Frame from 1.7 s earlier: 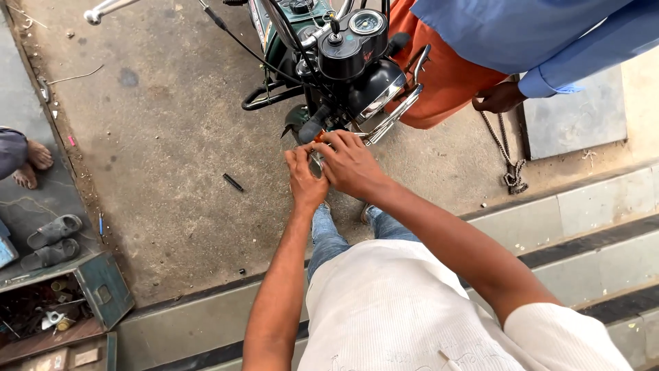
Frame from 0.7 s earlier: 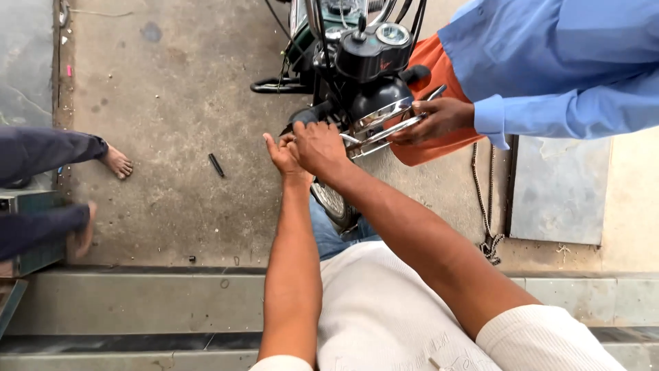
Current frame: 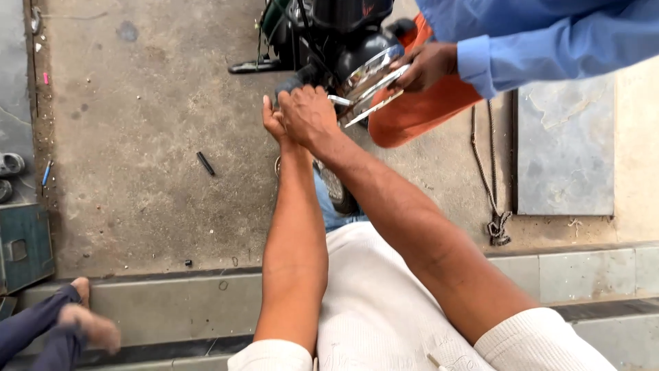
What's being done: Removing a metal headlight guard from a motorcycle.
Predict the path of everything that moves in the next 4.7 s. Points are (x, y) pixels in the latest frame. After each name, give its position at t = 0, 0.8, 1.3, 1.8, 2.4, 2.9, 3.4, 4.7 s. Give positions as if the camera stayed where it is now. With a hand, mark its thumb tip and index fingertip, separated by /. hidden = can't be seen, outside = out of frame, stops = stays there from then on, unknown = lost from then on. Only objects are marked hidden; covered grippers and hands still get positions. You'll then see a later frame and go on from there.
chrome metal headlight guard: (366, 100) (365, 67) (365, 65) (366, 63) (380, 101) (373, 109) (360, 115) (364, 109)
left hand: (265, 98)/(286, 99) (271, 68)/(289, 70) (272, 61)/(286, 59) (271, 66)/(264, 73) (283, 101)/(293, 118) (284, 106)/(297, 123) (265, 114)/(286, 123) (396, 108)/(384, 108)
right hand: (279, 116)/(289, 106) (278, 83)/(287, 70) (277, 82)/(288, 72) (294, 93)/(298, 86) (305, 126)/(312, 110) (420, 170)/(418, 172) (417, 87)/(402, 92) (389, 73)/(384, 72)

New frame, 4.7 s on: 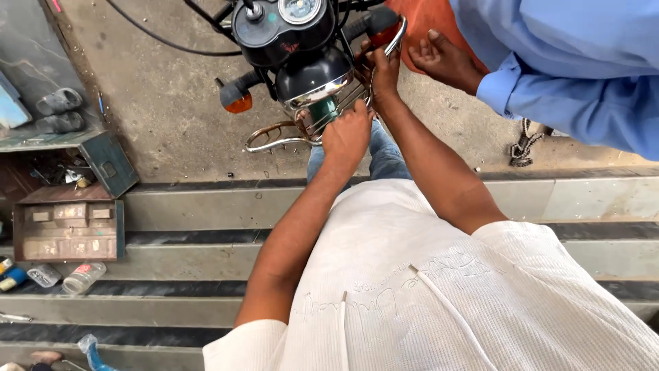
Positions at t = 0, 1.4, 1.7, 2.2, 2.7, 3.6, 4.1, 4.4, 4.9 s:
chrome metal headlight guard: (335, 111) (437, 279) (449, 313) (459, 322) (451, 314) (430, 280) (431, 279) (433, 278) (453, 274)
left hand: (372, 112)/(357, 113) (390, 265)/(365, 237) (387, 277)/(357, 256) (404, 306)/(377, 284) (403, 312)/(373, 282) (411, 276)/(385, 244) (409, 251)/(394, 239) (377, 240)/(385, 239) (382, 217)/(414, 216)
right hand: (373, 45)/(369, 37) (539, 283)/(527, 265) (544, 360)/(586, 334) (560, 354)/(578, 314) (561, 322)/(548, 280) (500, 273)/(483, 273) (498, 266)/(483, 274) (495, 262)/(481, 272) (513, 268)/(490, 274)

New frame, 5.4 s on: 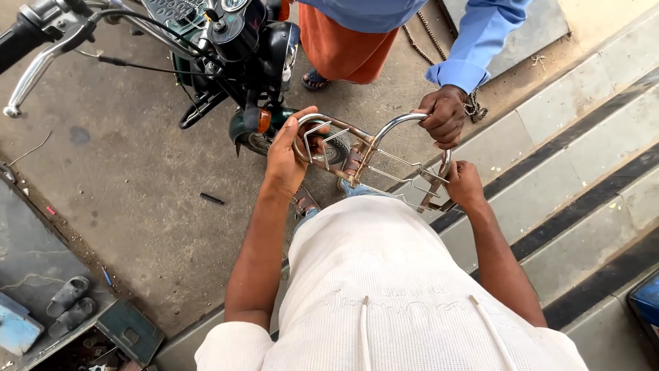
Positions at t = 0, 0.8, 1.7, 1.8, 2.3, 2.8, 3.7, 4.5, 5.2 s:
chrome metal headlight guard: (396, 165) (373, 164) (372, 155) (370, 154) (377, 144) (386, 122) (388, 126) (393, 137) (406, 145)
left hand: (291, 118)/(314, 110) (333, 158)/(361, 156) (341, 149)/(334, 144) (342, 149)/(341, 145) (369, 167)/(356, 137) (358, 119)/(342, 93) (365, 113)/(355, 90) (380, 130)/(375, 98) (406, 148)/(408, 103)
right hand: (448, 158)/(448, 178) (432, 161)/(431, 185) (426, 161)/(426, 188) (424, 163)/(425, 191) (425, 162)/(427, 186) (419, 158)/(422, 178) (441, 154)/(422, 187) (439, 172)/(423, 188) (443, 192)/(427, 198)

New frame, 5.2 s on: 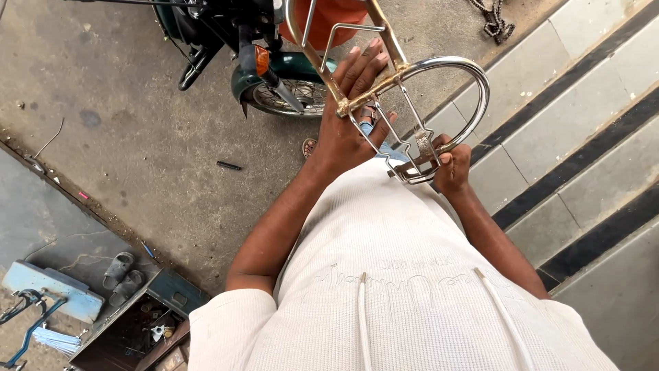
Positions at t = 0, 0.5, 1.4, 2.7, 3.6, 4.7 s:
chrome metal headlight guard: (396, 108) (439, 96) (539, 135) (575, 301) (543, 279) (563, 274)
left hand: (392, 114)/(382, 63) (419, 93)/(414, 92) (500, 163)/(481, 164) (561, 277)/(554, 264) (544, 263)/(544, 254) (552, 249)/(551, 240)
right hand: (445, 156)/(433, 162) (465, 152)/(443, 162) (506, 185)/(476, 189) (534, 278)/(524, 258) (516, 264)/(510, 248) (533, 263)/(524, 247)

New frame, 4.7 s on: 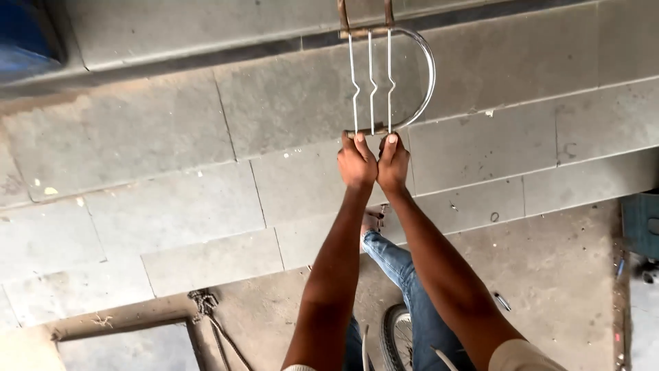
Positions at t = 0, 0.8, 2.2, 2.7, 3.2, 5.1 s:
chrome metal headlight guard: (378, 82) (322, 198) outside outside outside outside
left hand: (358, 125)/(350, 124) (203, 213)/(242, 177) outside outside outside outside
right hand: (391, 128)/(381, 140) (384, 214)/(399, 210) outside outside outside outside

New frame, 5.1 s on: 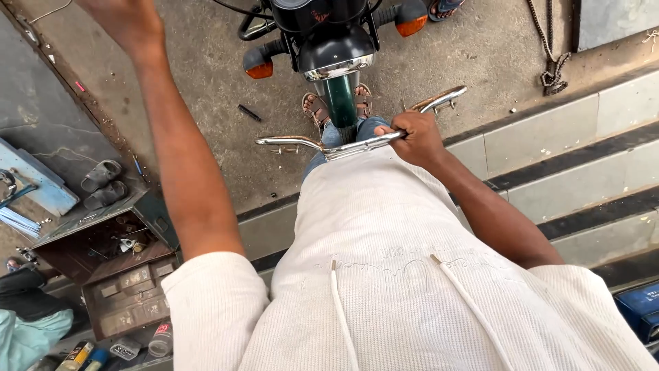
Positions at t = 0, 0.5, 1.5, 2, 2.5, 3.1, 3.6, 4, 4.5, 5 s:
chrome metal headlight guard: (360, 144) (354, 124) (361, 118) (361, 110) (367, 111) (369, 116) (371, 115) (372, 120) (370, 119) (372, 127)
left hand: outside (274, 137)/(294, 122) (279, 123)/(308, 114) (295, 115)/(294, 123) (301, 114)/(300, 121) (305, 111)/(303, 117) (306, 111)/(308, 118) (306, 117)/(315, 123) (307, 116)/(303, 122) (308, 119)/(312, 124)
right hand: (377, 129)/(406, 138) (368, 111)/(390, 120) (368, 112)/(388, 120) (394, 114)/(407, 101) (441, 71)/(431, 77) (445, 79)/(443, 80) (446, 81)/(438, 83) (446, 81)/(437, 86) (442, 83)/(432, 89) (448, 89)/(436, 95)

